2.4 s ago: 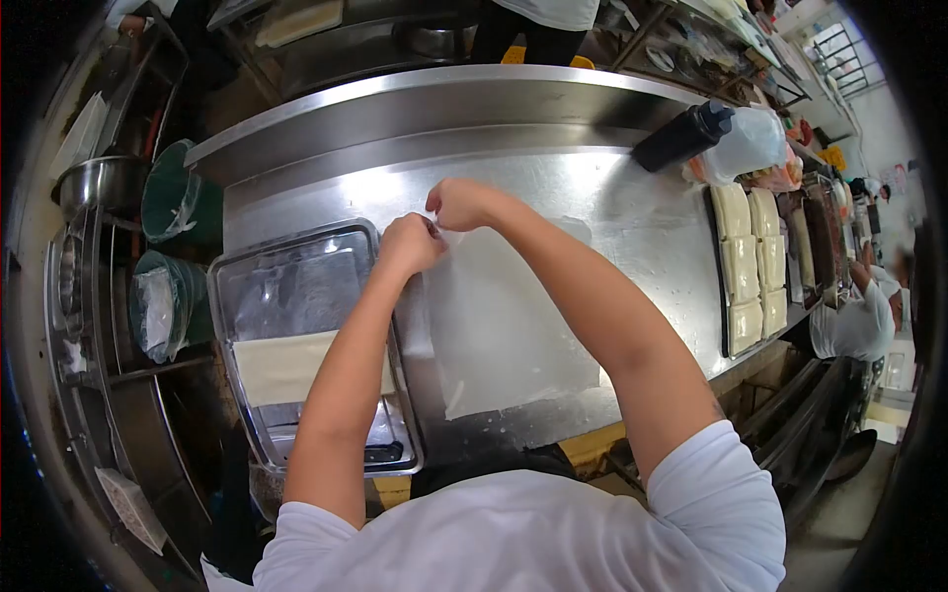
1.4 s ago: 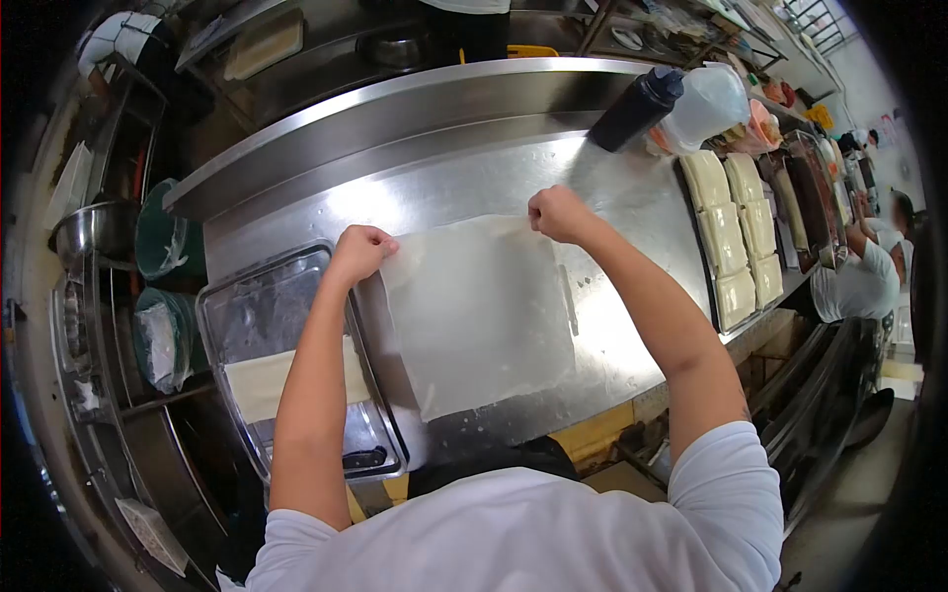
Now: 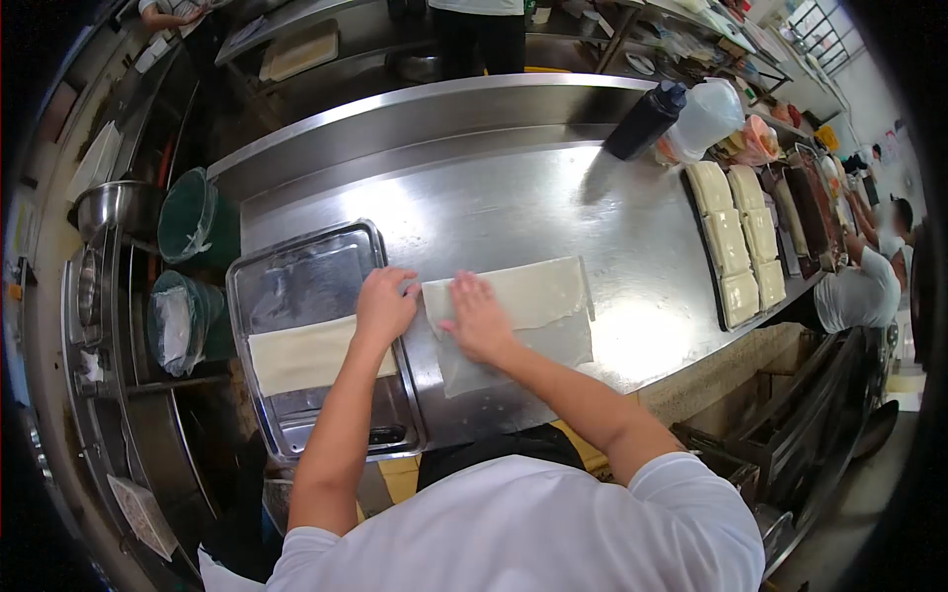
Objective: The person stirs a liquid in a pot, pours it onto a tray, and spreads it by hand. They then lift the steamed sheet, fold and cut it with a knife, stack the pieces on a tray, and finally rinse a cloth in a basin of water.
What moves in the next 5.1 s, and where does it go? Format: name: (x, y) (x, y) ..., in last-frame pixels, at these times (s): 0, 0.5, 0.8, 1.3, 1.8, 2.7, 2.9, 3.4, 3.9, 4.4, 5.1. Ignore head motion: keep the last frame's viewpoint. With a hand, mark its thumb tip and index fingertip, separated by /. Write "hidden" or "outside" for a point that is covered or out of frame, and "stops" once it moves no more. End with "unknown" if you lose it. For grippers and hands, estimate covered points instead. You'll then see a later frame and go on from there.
thin steamed rice sheet: (515, 311) (495, 313) (504, 320) (509, 318) (514, 322) (517, 381) (517, 381) (522, 371) (529, 368) (618, 405) (513, 418)
left hand: (414, 287)/(412, 277) (442, 295)/(431, 286) (441, 294)/(431, 287) (437, 291)/(435, 287) (447, 298)/(438, 293) (449, 427)/(448, 417) (437, 402)/(432, 392) (446, 384)/(442, 373) (468, 380)/(455, 384) (616, 392)/(595, 395) (466, 437)/(448, 434)
right hand: (442, 322)/(456, 282) (504, 281)/(509, 261) (459, 252)/(457, 236) (553, 276)/(541, 276) (583, 271)/(578, 273) (605, 386)/(597, 375) (551, 369)/(548, 356) (452, 372)/(451, 365) (573, 420)/(575, 409) (631, 423)/(630, 416) (586, 423)/(570, 405)

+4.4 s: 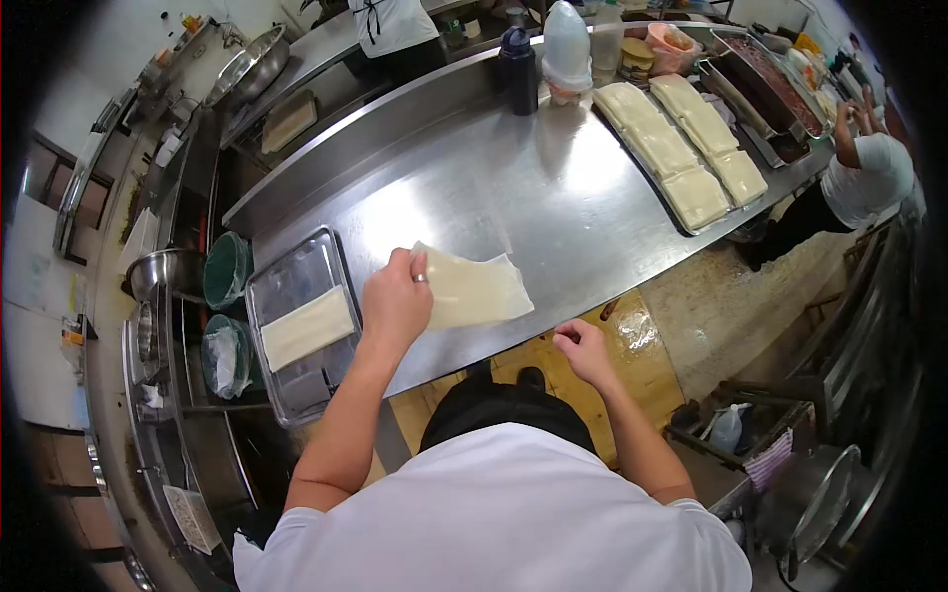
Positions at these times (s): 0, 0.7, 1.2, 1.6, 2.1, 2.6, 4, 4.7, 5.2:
thin steamed rice sheet: (468, 289) (381, 312) (304, 347) (295, 330) stops
black-handled cleaver: (314, 389) (314, 389) (314, 389) (314, 389) (314, 389) (314, 389) (312, 388) (284, 352) (291, 348)
left hand: (421, 258)/(411, 267) (286, 281)/(288, 290) (253, 347)/(257, 350) (248, 333)/(252, 334) (248, 331)/(253, 333) (259, 348)/(252, 344) (245, 380)/(240, 377) (243, 367)/(241, 361) (242, 368)/(240, 363)
right hand: (557, 337)/(559, 332) (467, 324)/(455, 311) (326, 326)/(324, 321) (310, 308)/(310, 301) (311, 306)/(312, 300) (333, 306)/(342, 293) (332, 391)/(328, 383) (278, 357)/(286, 375) (283, 354)/(292, 372)

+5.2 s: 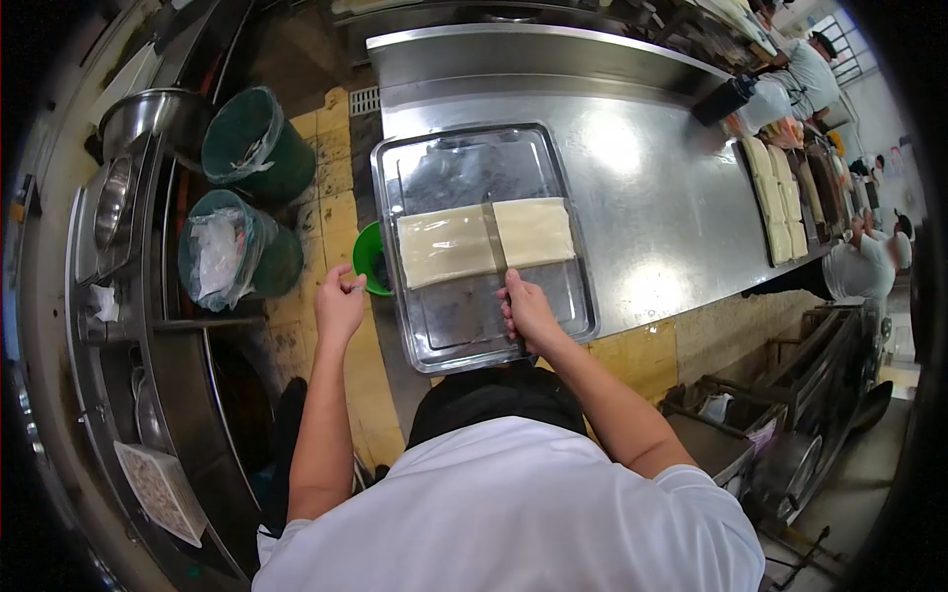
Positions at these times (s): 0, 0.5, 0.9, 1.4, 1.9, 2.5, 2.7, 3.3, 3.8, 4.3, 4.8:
black-handled cleaver: (502, 263) (500, 263) (498, 260) (498, 264) (504, 242) (486, 330) stops
folded rice sheet piece: hidden hidden hidden hidden (528, 226) (528, 226) (528, 226) (536, 220) (537, 223) (543, 247) (594, 304)
left hand: (361, 278)/(349, 268) (398, 243)/(385, 230) (415, 223)/(404, 210) (497, 203)/(493, 189) (449, 181)/(439, 168) (399, 251)/(398, 239) (418, 259)/(417, 246) (442, 280)/(439, 267) (436, 289)/(433, 279) (430, 265)/(426, 254) (454, 226)/(436, 210)
right hand: (510, 271)/(499, 298) (509, 271)/(498, 296) (507, 270)/(497, 295) (506, 275)/(495, 301) (505, 237)/(500, 262) (516, 342)/(513, 319) (523, 258)/(527, 236) (511, 224)/(516, 215) (527, 237)/(520, 233) (547, 255)/(536, 254) (596, 314)/(579, 298)

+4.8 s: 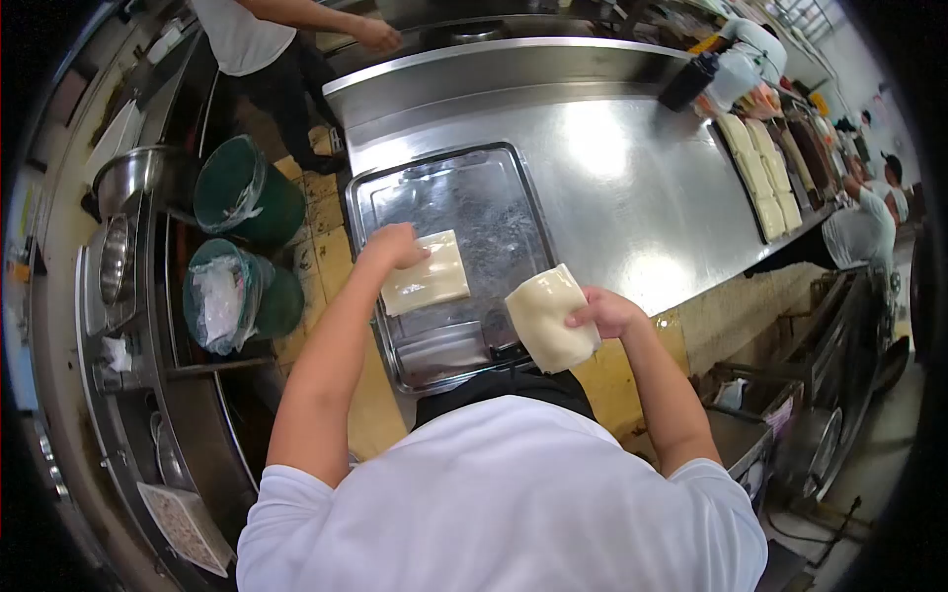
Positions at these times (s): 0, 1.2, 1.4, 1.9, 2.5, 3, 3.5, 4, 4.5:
folded rice sheet piece: (551, 318) (616, 355) (631, 381) (675, 387) (764, 413) (806, 372) (839, 286) (824, 225) (803, 206)
folded rice sheet piece: (424, 272) (425, 277) (422, 283) (484, 298) (738, 347) (787, 315) (805, 245) (804, 226) (804, 234)
left hand: (426, 254)/(409, 241) (420, 271)/(421, 263) (416, 274)/(419, 271) (475, 291)/(478, 283) (739, 342)/(734, 336) (791, 311)/(787, 310) (808, 244)/(804, 243) (805, 223)/(799, 221) (807, 230)/(798, 227)
right hand: (568, 324)/(551, 310) (622, 358)/(608, 332) (631, 380)/(619, 357) (666, 385)/(655, 363) (753, 418)/(748, 402) (798, 381)/(793, 369) (837, 294)/(831, 288) (821, 227)/(813, 220) (802, 207)/(796, 203)

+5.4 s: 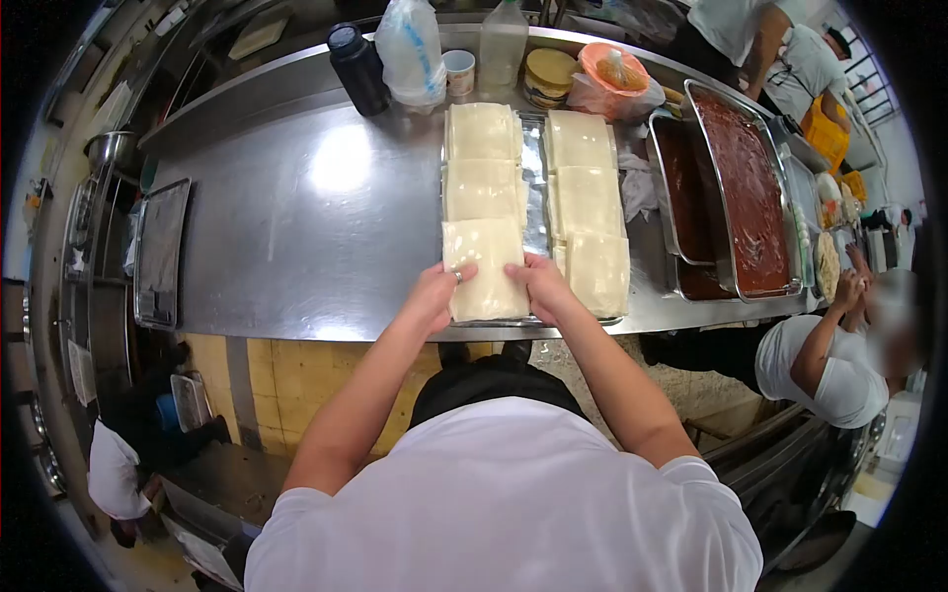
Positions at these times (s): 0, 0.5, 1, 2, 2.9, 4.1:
left hand: (473, 268)/(480, 261) (471, 274)/(476, 270) (463, 279)/(462, 277) (464, 274)/(461, 270) (465, 261)/(467, 259) (468, 304)/(450, 288)
right hand: (506, 269)/(500, 262) (507, 278)/(507, 272) (507, 281)/(511, 273) (510, 269)/(515, 269) (503, 262)/(507, 263) (512, 302)/(530, 281)

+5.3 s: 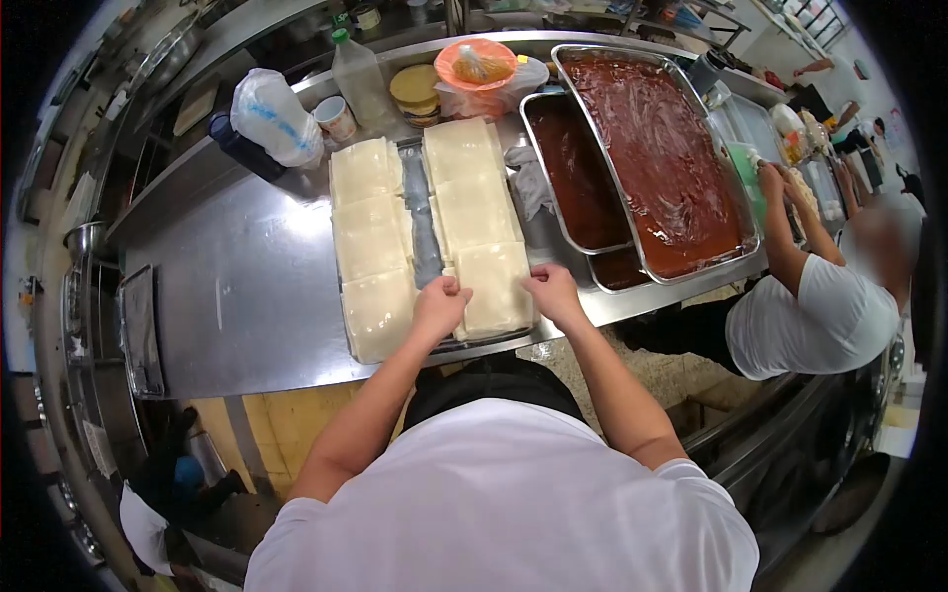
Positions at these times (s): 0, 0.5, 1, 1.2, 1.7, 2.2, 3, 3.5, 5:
folded rice sheet piece: (495, 287) (494, 287) (493, 289) (493, 288) (495, 287) (515, 311) (491, 294) (491, 295) (464, 304)
left hand: (469, 292)/(456, 286) (470, 272)/(455, 275) (485, 276)/(469, 277) (490, 277)/(488, 275) (493, 284)/(495, 275) (498, 305)/(509, 298) (478, 297)/(481, 289) (479, 300)/(476, 291) (372, 395)/(363, 382)
right hand: (524, 281)/(531, 274) (514, 274)/(525, 282) (516, 256)/(516, 258) (519, 257)/(517, 259) (540, 283)/(539, 282) (547, 284)/(520, 294) (515, 281)/(511, 276) (517, 305)/(529, 276) (467, 291)/(471, 290)

